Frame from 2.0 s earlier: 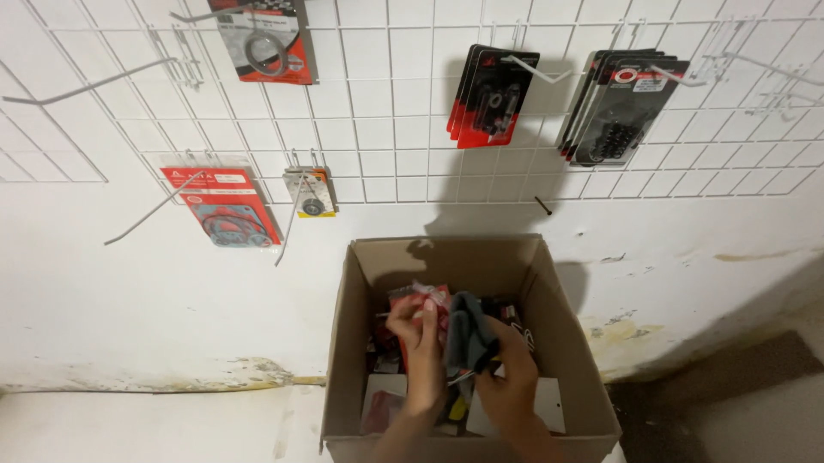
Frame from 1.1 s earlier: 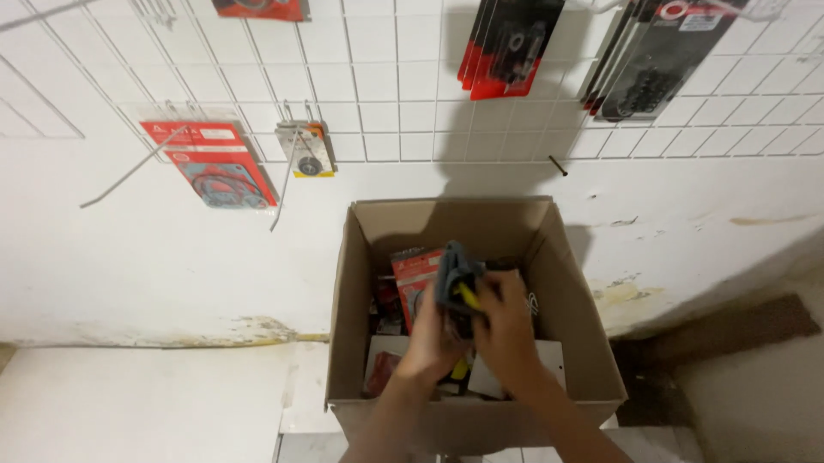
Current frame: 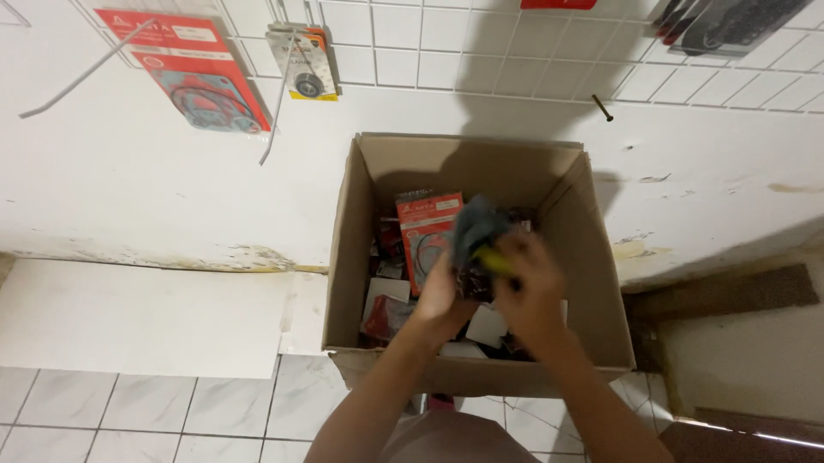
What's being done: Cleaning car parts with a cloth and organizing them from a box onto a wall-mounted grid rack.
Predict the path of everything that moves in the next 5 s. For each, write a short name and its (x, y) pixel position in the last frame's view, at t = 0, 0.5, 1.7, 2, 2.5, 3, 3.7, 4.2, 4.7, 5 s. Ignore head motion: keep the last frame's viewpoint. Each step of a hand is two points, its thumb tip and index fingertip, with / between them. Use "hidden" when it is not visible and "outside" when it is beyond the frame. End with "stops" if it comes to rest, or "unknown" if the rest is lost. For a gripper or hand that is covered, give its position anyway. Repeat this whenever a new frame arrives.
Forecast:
grey cloth with yellow trim: (479, 234) (448, 287) (459, 263) (447, 299) (474, 233) (478, 227) (493, 236) (448, 262) (445, 272) (429, 295)
red and clear plastic parts packet: (471, 277) (464, 241) (475, 240) (459, 243) (462, 273) (471, 272) (470, 276) (475, 232) (462, 240) (453, 242)
left hand: (467, 221)/(478, 234) (432, 220)/(459, 216) (446, 221)/(471, 224) (435, 207)/(470, 235) (446, 221)/(472, 228) (455, 230)/(476, 231) (455, 226)/(475, 224) (458, 250)/(464, 247) (422, 233)/(450, 244) (413, 232)/(427, 245)
right hand: (499, 268)/(492, 247) (480, 323)/(459, 289) (495, 284)/(482, 280) (471, 316)/(453, 302) (496, 259)/(491, 251) (501, 259)/(488, 230) (516, 252)/(495, 231) (469, 287)/(456, 272) (477, 309)/(456, 266) (458, 318)/(432, 293)

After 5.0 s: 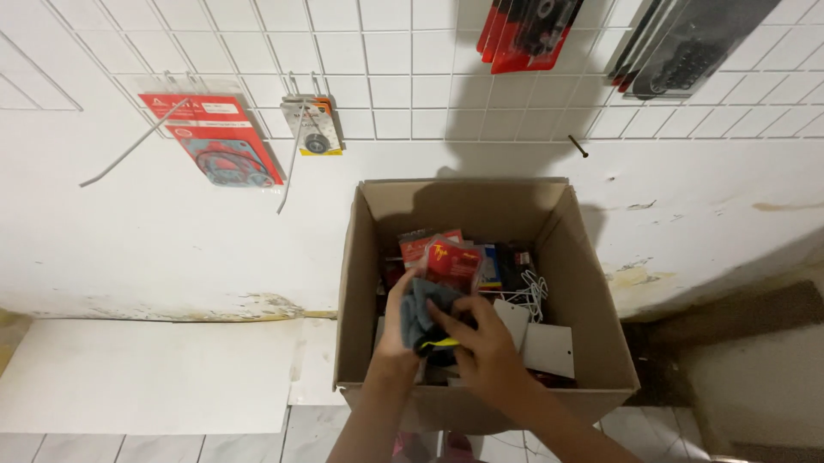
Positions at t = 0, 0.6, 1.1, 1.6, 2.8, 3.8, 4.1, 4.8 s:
grey cloth with yellow trim: (430, 318) (462, 265) (509, 288) (506, 252) (471, 253) (465, 290) (459, 289) (469, 271)
red and clear plastic parts packet: (451, 270) (451, 298) (467, 273) (456, 274) (457, 289) (455, 254) (453, 249) (469, 238)
left hand: (414, 262)/(426, 274) (430, 255)/(455, 257) (481, 288)/(431, 247) (416, 258)/(461, 242) (422, 265)/(465, 262) (431, 272)/(463, 263) (456, 270)/(467, 240) (458, 237)/(476, 233)
right hand: (458, 339)/(432, 315) (475, 292)/(467, 279) (497, 290)/(502, 279) (517, 271)/(519, 220) (503, 289)/(479, 244) (496, 286)/(469, 276) (489, 302)/(454, 290) (490, 286)/(462, 261)

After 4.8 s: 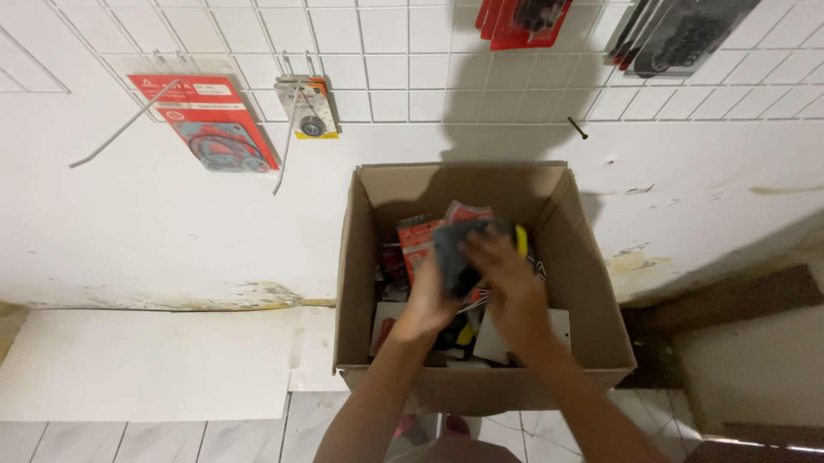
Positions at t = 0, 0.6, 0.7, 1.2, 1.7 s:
grey cloth with yellow trim: (469, 252) (465, 250) (472, 250) (479, 218) (468, 242)
red and clear plastic parts packet: (469, 219) (469, 209) (471, 215) (476, 258) (479, 214)
left hand: (458, 218)/(475, 214) (449, 199)/(490, 206) (447, 199)/(488, 205) (452, 208)/(484, 218) (465, 208)/(489, 211)
right hand: (491, 267)/(462, 242) (483, 271)/(451, 243) (498, 271)/(468, 242) (503, 250)/(481, 214) (494, 265)/(463, 234)

